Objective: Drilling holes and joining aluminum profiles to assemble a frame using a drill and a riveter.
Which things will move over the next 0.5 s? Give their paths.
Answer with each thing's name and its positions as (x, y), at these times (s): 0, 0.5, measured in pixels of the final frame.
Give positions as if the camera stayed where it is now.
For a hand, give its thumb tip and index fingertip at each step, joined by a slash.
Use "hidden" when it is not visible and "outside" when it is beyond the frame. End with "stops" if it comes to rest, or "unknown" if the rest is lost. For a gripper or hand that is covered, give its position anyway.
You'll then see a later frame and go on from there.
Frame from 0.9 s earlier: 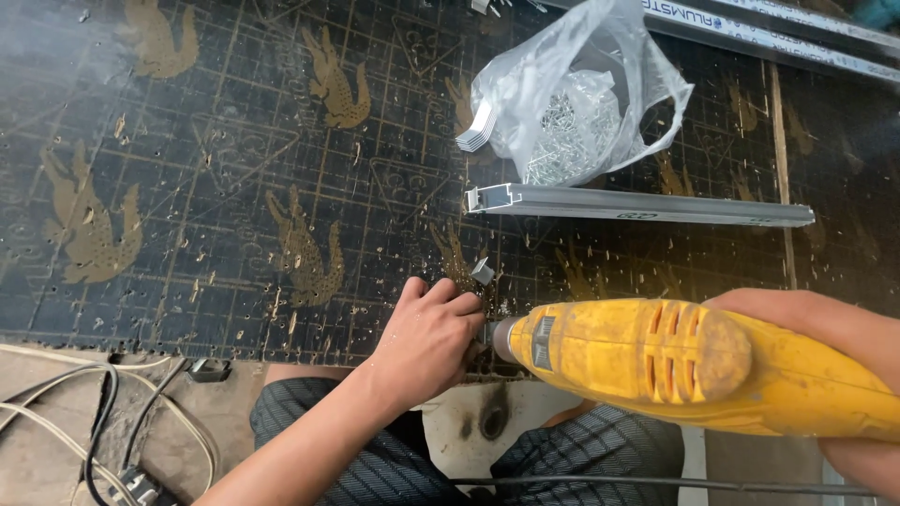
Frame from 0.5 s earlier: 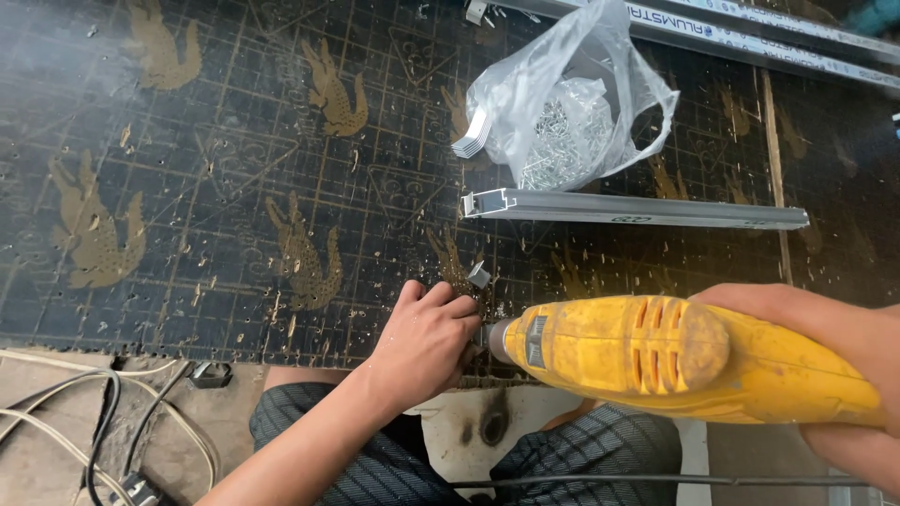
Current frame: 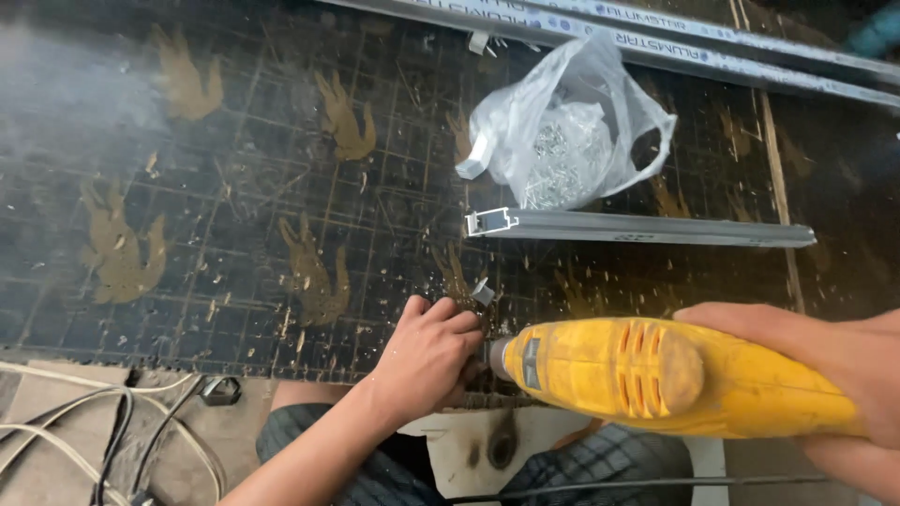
yellow electric drill: (668, 374) (710, 313)
left hand: (473, 362)/(459, 359) (479, 384)/(468, 337)
right hand: (796, 425)/(688, 312) (790, 438)/(792, 341)

